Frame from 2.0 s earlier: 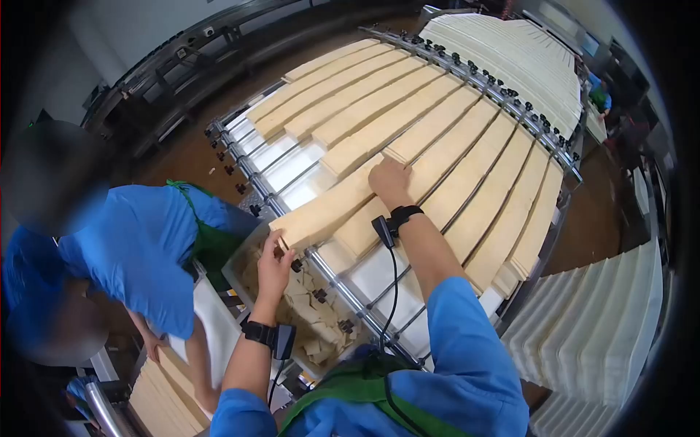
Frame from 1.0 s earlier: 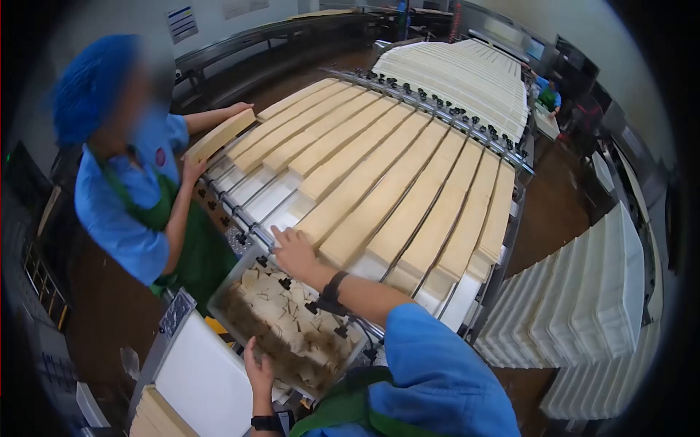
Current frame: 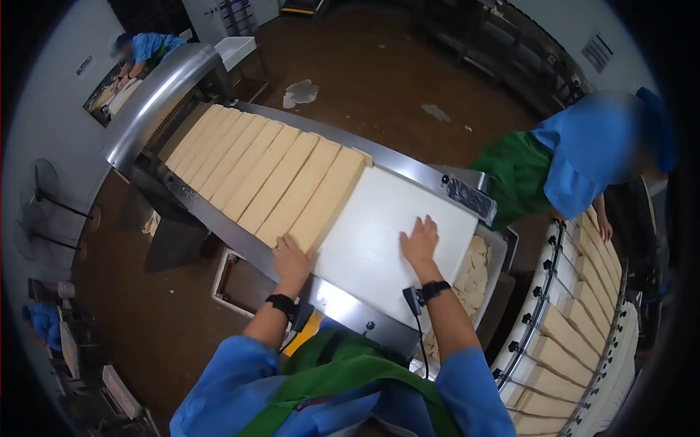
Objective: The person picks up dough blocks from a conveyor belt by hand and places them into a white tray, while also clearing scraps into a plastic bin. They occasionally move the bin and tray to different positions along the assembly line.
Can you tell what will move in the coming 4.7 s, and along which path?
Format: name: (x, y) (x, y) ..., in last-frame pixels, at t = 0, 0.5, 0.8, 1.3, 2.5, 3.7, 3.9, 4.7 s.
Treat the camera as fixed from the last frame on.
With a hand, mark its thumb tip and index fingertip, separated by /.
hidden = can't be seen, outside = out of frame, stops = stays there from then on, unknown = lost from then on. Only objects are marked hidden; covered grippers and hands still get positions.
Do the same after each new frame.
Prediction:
long dough block: (328, 200) (322, 207) (355, 224) (470, 313) outside hidden hidden outside
left hand: (314, 251)/(287, 235) (319, 254)/(288, 236) (333, 265)/(312, 242) (419, 320)/(426, 287) outside (433, 335)/(433, 333) (428, 341)/(429, 342) (426, 348)/(430, 347)
right hand: (402, 234)/(420, 219) (331, 169)/(351, 154) (379, 191)/(411, 178) (502, 311)/(521, 323) outside (505, 345)/(517, 336) (502, 348)/(515, 337) (508, 346)/(513, 341)

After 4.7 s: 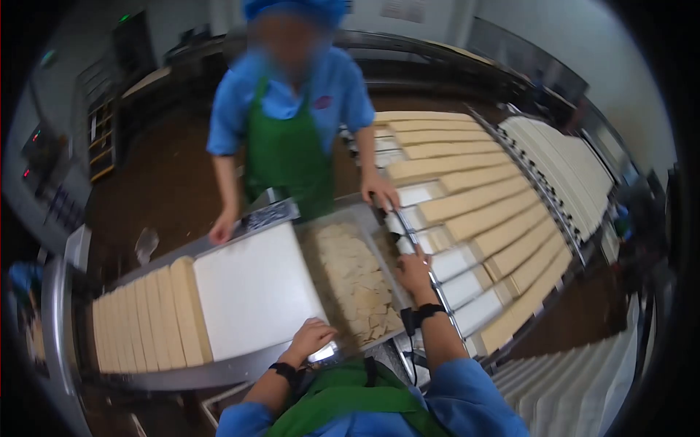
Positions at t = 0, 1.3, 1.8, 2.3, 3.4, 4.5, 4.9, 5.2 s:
left hand: (333, 335)/(335, 332) (340, 334)/(344, 331) (344, 332)/(346, 327) stops

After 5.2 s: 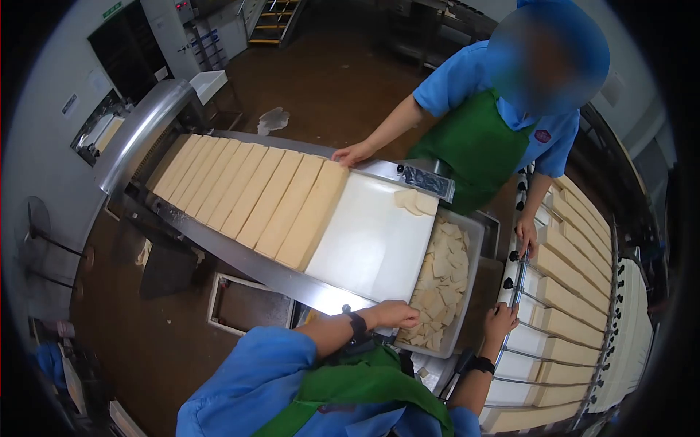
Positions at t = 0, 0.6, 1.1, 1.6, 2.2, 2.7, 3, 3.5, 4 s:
long dough block: hidden (296, 208) (296, 208) (300, 205) (330, 216) (447, 285) (477, 381) (487, 393) (494, 396)
small dough scrap: hidden hidden hidden hidden hidden hidden (459, 379) (480, 399) (493, 395)
left hand: (417, 324)/(407, 322) (350, 280)/(352, 284) (279, 252)/(261, 239) (292, 255)/(271, 235) (301, 258)/(290, 230) (397, 291)/(407, 258) (448, 389)/(482, 375) (472, 405)/(493, 398) (486, 396)/(504, 394)
right hand: (492, 312)/(498, 307) (490, 313)/(497, 305) (385, 284)/(386, 279) (317, 198)/(327, 180) (349, 186)/(374, 178) (487, 286)/(510, 300) (524, 386)/(524, 397) (536, 393)/(532, 397) (532, 388)/(542, 396)

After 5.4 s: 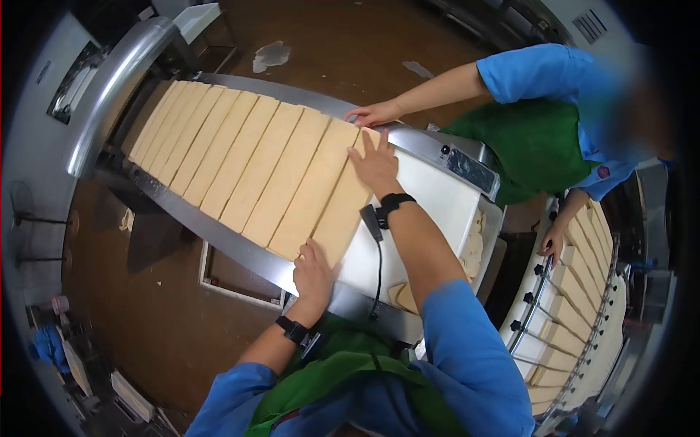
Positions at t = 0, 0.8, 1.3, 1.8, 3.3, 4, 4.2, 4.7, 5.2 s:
long dough block: (345, 202) (472, 291) (499, 366) (509, 366) hidden hidden hidden (525, 371) (525, 371)
long dough block: hidden hidden hidden (329, 196) (329, 196) (402, 238) (432, 261) (528, 350) (538, 355)
left hand: (339, 265)/(307, 240) (440, 307)/(460, 277) (500, 390)/(519, 379) (506, 382)/(521, 376) (321, 253)/(289, 229) (365, 281)/(346, 242) (390, 285)/(387, 257) (504, 357)/(530, 337) (525, 350)/(538, 342)
right hand: (352, 155)/(370, 134) (519, 298)/(531, 310) (535, 372)/(530, 375) (540, 376)/(544, 380) (371, 189)/(391, 168) (431, 203)/(469, 196) (466, 230)/(493, 235) (545, 347)/(542, 355) (545, 351)/(548, 358)

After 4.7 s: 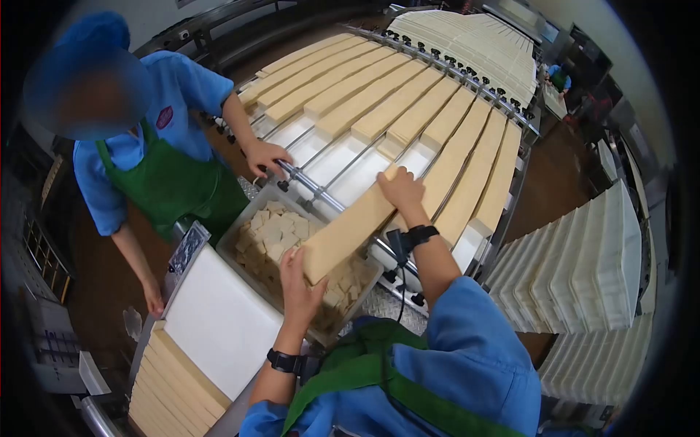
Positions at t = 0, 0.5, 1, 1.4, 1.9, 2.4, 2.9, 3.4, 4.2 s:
long dough block: (349, 228) (393, 185) (398, 172) (393, 183) (393, 183) (393, 183) (393, 183) (393, 183) hidden
long dough block: hidden hidden hidden (180, 376) (180, 376) (181, 377) (209, 336) (297, 240) (350, 179)
left hand: (326, 280)/(303, 248) (366, 217)/(365, 194) (298, 282)/(286, 266) (237, 357)/(234, 353) (214, 392)/(203, 406) (215, 392)/(204, 405) (234, 372)/(214, 371) (284, 293)/(251, 273) (323, 219)/(303, 193)
right hand: (380, 178)/(401, 173) (402, 164)/(419, 154) (361, 214)/(364, 192) (291, 296)/(287, 298) (202, 358)/(197, 355) (159, 357)/(151, 339) (194, 296)/(202, 265) (325, 183)/(355, 168) (382, 141)/(390, 142)

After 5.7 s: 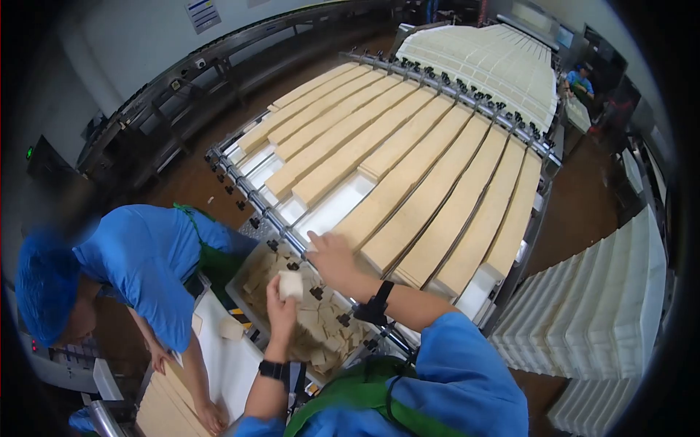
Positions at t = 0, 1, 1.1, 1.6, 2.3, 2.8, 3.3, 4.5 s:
long dough block: hidden (185, 400) (185, 400) (182, 400) (204, 375) (244, 301) (315, 217) (316, 218)
left hand: (291, 297)/(280, 276) (219, 417)/(207, 429) (219, 421)/(207, 433) (216, 420)/(204, 429) (231, 408)/(213, 404) (246, 340)/(217, 321) (282, 254)/(273, 232) (295, 372)/(295, 366)
right hand: (315, 262)/(311, 256) (273, 310)/(269, 305) (245, 349)/(242, 347) (179, 378)/(169, 364) (197, 336)/(199, 309) (277, 245)/(307, 224) (352, 187)/(367, 174) (300, 281)/(297, 273)

